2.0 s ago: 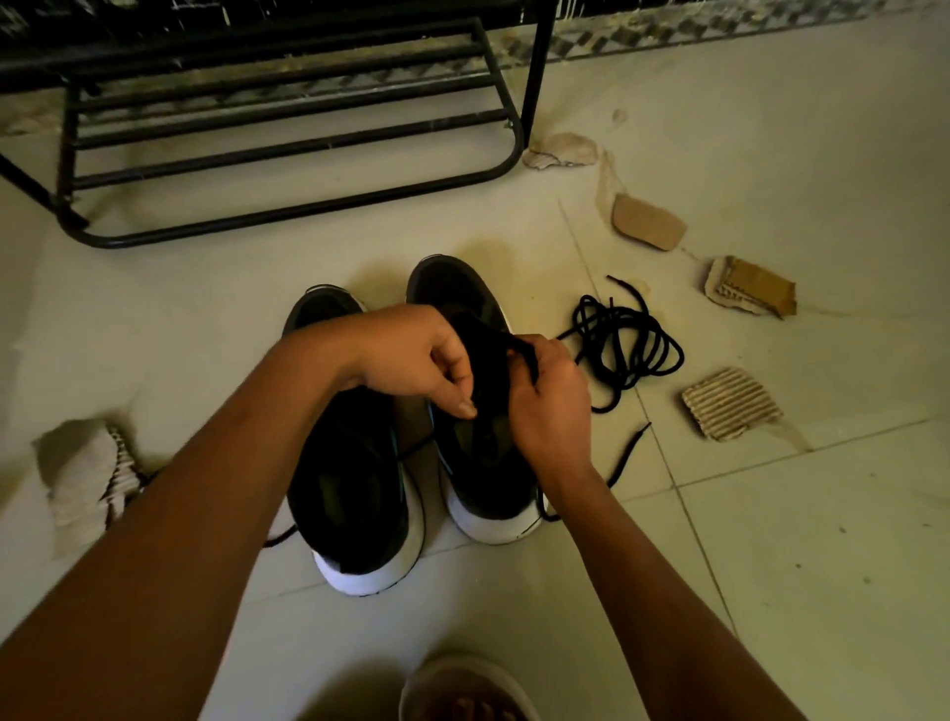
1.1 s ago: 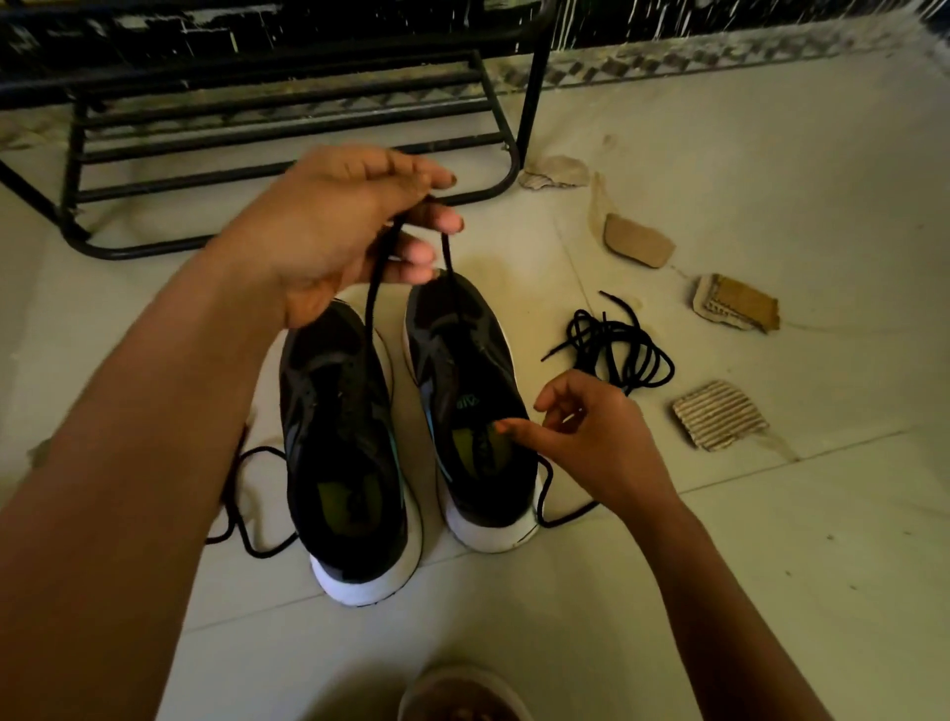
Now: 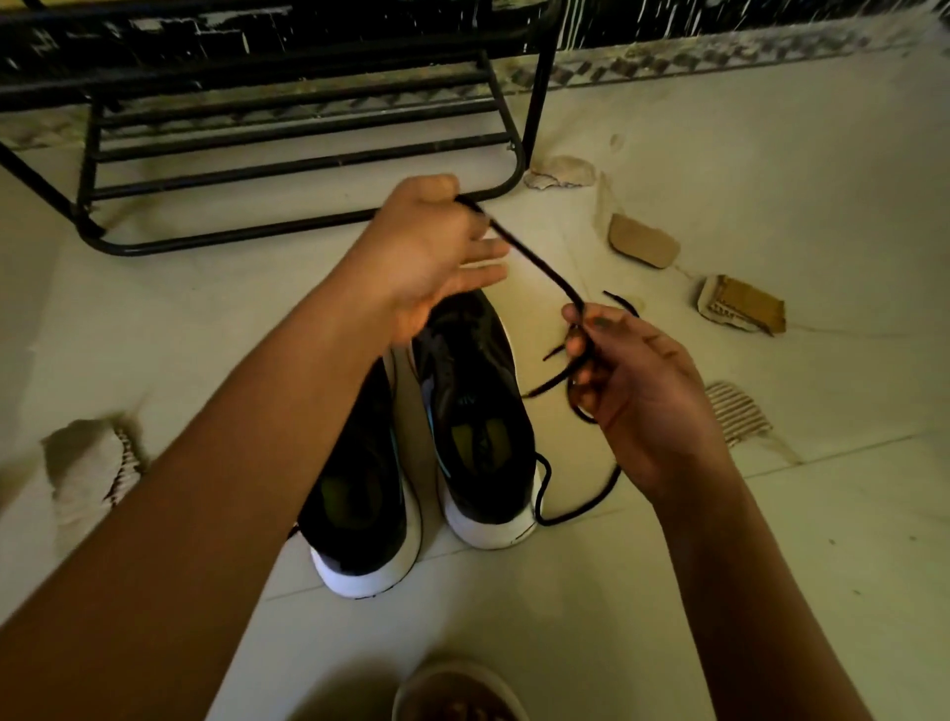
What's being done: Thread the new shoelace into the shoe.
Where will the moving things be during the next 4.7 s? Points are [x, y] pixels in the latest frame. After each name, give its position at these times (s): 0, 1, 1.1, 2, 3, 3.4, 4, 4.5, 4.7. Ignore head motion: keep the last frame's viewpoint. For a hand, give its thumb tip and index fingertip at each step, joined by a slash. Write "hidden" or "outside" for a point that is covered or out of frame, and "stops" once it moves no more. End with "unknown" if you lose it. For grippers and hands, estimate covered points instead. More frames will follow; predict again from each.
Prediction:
black shoelace: [542, 268] hidden hidden hidden [323, 49] outside outside outside outside

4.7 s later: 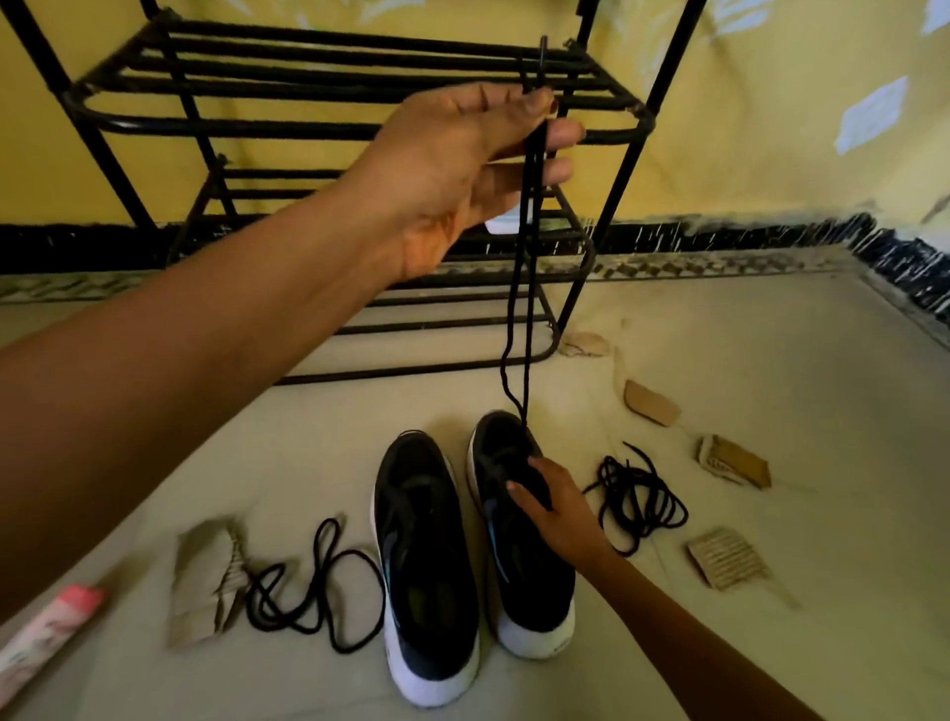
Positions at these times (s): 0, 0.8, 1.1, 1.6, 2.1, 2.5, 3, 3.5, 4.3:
black shoelace: [524, 268] [503, 259] [435, 223] [414, 200] [435, 197] [520, 224] [526, 424] [537, 424] [602, 398]
left hand: [549, 107]/[557, 110] [508, 78]/[524, 87] outside outside outside [532, 33]/[550, 32] [544, 340]/[542, 352] [521, 443]/[520, 441] [518, 437]/[516, 415]
right hand: [509, 484]/[527, 455] [528, 510]/[523, 460] [539, 506]/[533, 456] [541, 505]/[537, 455] [543, 504]/[537, 455] [520, 511]/[516, 469] [533, 424]/[528, 430] [543, 398]/[534, 406] [632, 314]/[629, 295]

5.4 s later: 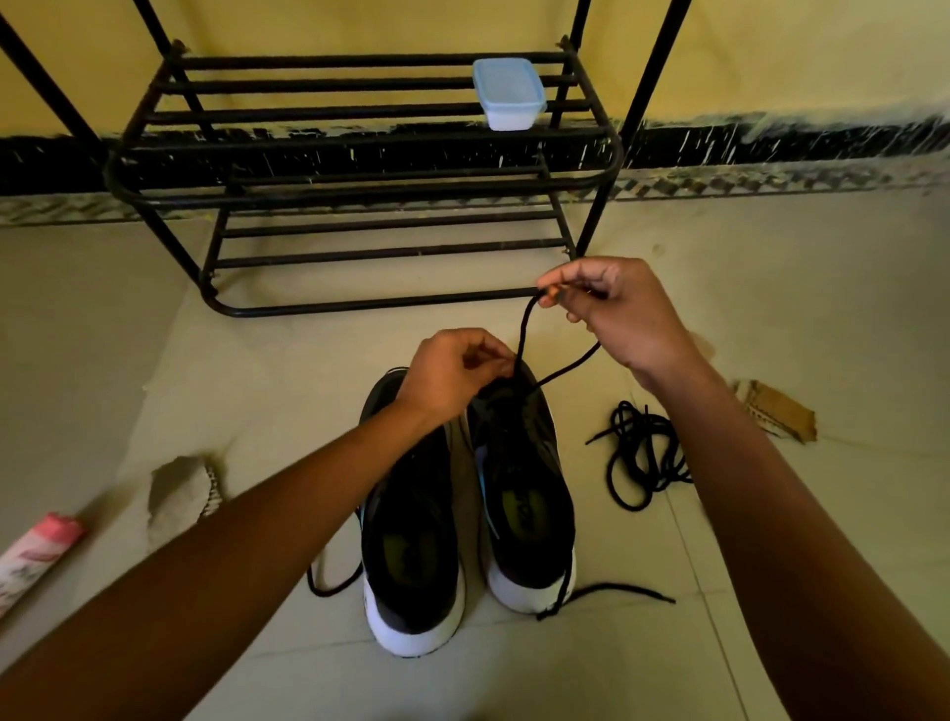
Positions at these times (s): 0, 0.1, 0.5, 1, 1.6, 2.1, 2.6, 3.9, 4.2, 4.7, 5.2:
black shoelace: [542, 357] [545, 359] [538, 353] [529, 383] [503, 406] [498, 414] [501, 416] [505, 409] [532, 430] [583, 414] [525, 432]
left hand: [506, 360]/[514, 350] [507, 369]/[521, 354] [523, 365]/[520, 361] [480, 394]/[486, 370] [479, 414]/[485, 407] [474, 416]/[483, 408] [485, 415]/[491, 407] [505, 406]/[481, 386] [525, 462]/[488, 412] [489, 458]/[484, 460] [504, 472]/[496, 468]
right hand: [551, 287]/[531, 279] [559, 287]/[540, 276] [554, 285]/[536, 274] [534, 363]/[533, 353] [492, 437]/[510, 407] [496, 441]/[514, 412] [500, 440]/[515, 415] [506, 421]/[523, 408] [533, 420]/[552, 412] [685, 439]/[690, 425] [518, 436]/[515, 408]

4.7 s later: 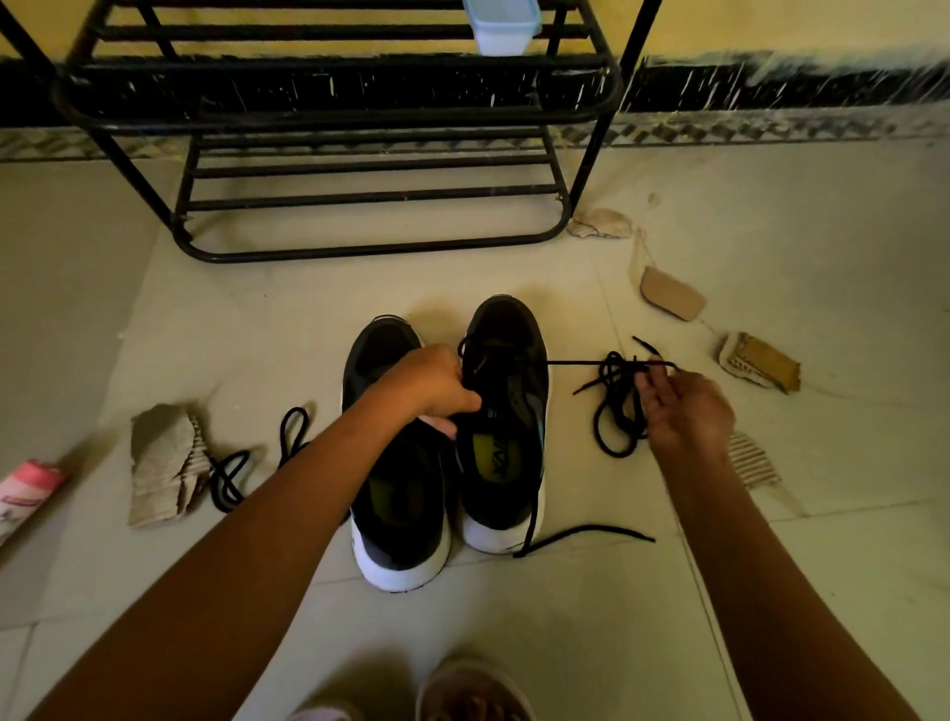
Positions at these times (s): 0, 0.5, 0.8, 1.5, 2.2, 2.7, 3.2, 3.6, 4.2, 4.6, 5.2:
black shoelace: [572, 363] [513, 379] [501, 382] [566, 367] [557, 418] [551, 487] [561, 395] [574, 319] [545, 304] [540, 334] [550, 345]
black sneaker with white sole: [502, 425] [517, 432] [516, 433] [513, 431] [524, 439] [510, 447] stops
left hand: [476, 404]/[471, 406] [491, 418]/[483, 415] [490, 418]/[488, 418] [491, 420]/[488, 410] [537, 413]/[531, 348] [501, 451]/[512, 442] [507, 480]/[500, 479] [531, 359]/[516, 348] [462, 286]/[473, 295] [435, 306]/[441, 309] [507, 388]/[504, 384]
right hand: [672, 387]/[678, 372] [506, 383]/[503, 355] [495, 374]/[497, 359] [625, 360]/[608, 370] [574, 415]/[565, 433] [525, 480]/[576, 528] [565, 395]/[572, 429] [642, 266]/[620, 296] [639, 355]/[639, 375] [666, 381]/[659, 419] [548, 358]/[529, 374]

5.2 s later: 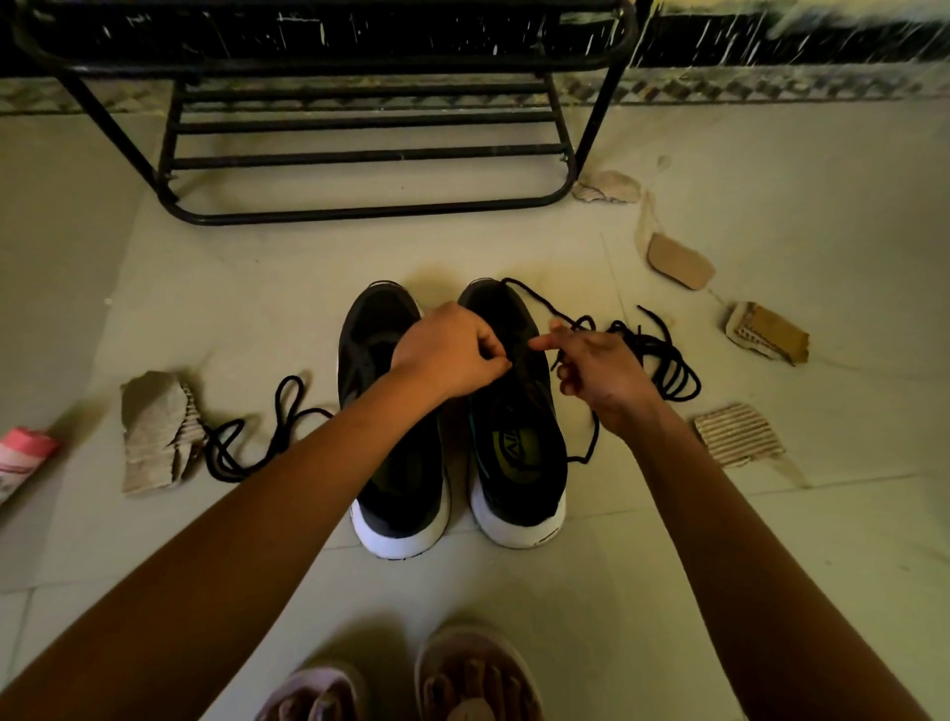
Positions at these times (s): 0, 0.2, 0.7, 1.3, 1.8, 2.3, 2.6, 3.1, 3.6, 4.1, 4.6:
black shoelace: [552, 312] [555, 313] [547, 327] [544, 331] [529, 323] [439, 364] [511, 334] [505, 345] [451, 429] [463, 430] [475, 432]
left hand: [508, 356]/[505, 352] [516, 364]/[509, 343] [510, 354]/[508, 337] [509, 350]/[506, 340] [486, 324]/[491, 328] [364, 367]/[360, 379] [516, 347]/[496, 329] [512, 360]/[491, 341] [459, 448]/[462, 451] unknown
right hand: [551, 325]/[530, 343] [540, 346]/[533, 340] [536, 344]/[557, 333] [517, 346]/[547, 347] [523, 412]/[540, 365] [530, 406]/[537, 369] [530, 407]/[537, 371] [529, 408]/[535, 372] [533, 405]/[538, 369] [533, 401]/[539, 371] [508, 409]/[537, 386]

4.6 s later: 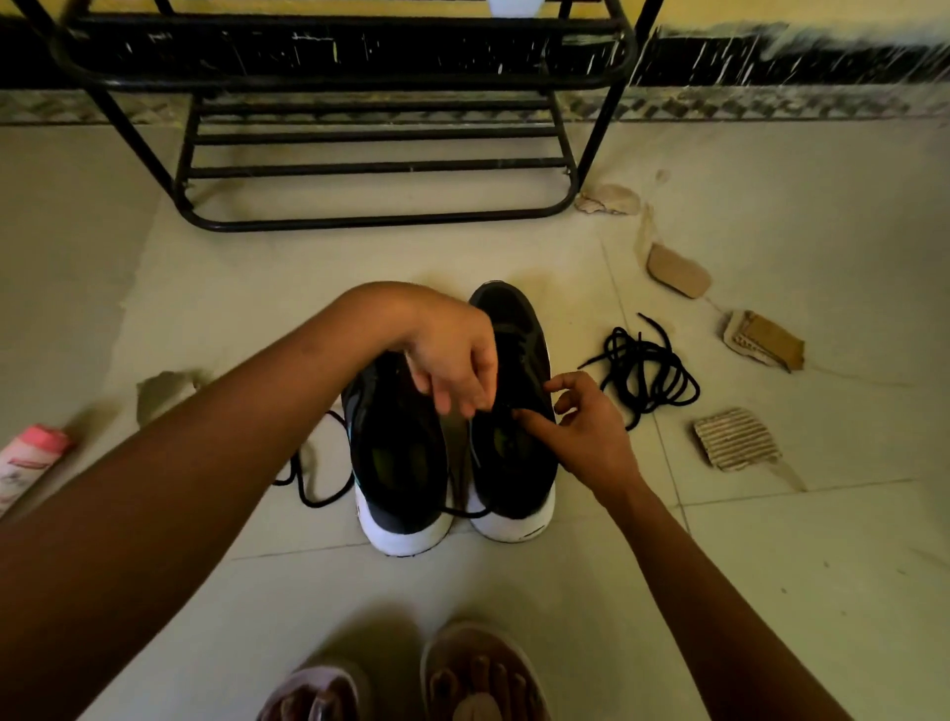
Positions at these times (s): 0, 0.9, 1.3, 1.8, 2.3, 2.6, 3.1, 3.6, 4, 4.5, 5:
black shoelace: [482, 431] [569, 414] [590, 374] [594, 360] [541, 314] [557, 253] [566, 288] [574, 359] [575, 332] [567, 338] [562, 351]
left hand: [490, 397]/[492, 408] [511, 366]/[502, 347] [503, 370]/[505, 363] [497, 379]/[503, 369] [537, 305]/[542, 300] [546, 210]/[558, 215] [567, 277]/[559, 305] [540, 373]/[504, 346] [494, 421]/[487, 418] [551, 361]/[545, 349] [527, 347]/[534, 347]
right hand: [514, 411]/[541, 389] [570, 406]/[557, 399] [618, 360]/[606, 349] [669, 346]/[672, 334] [511, 435]/[538, 387] [523, 398]/[552, 361] [545, 296]/[546, 298] [608, 324]/[588, 346] [594, 317]/[592, 322] [594, 312]/[591, 315] [587, 335]/[620, 309]

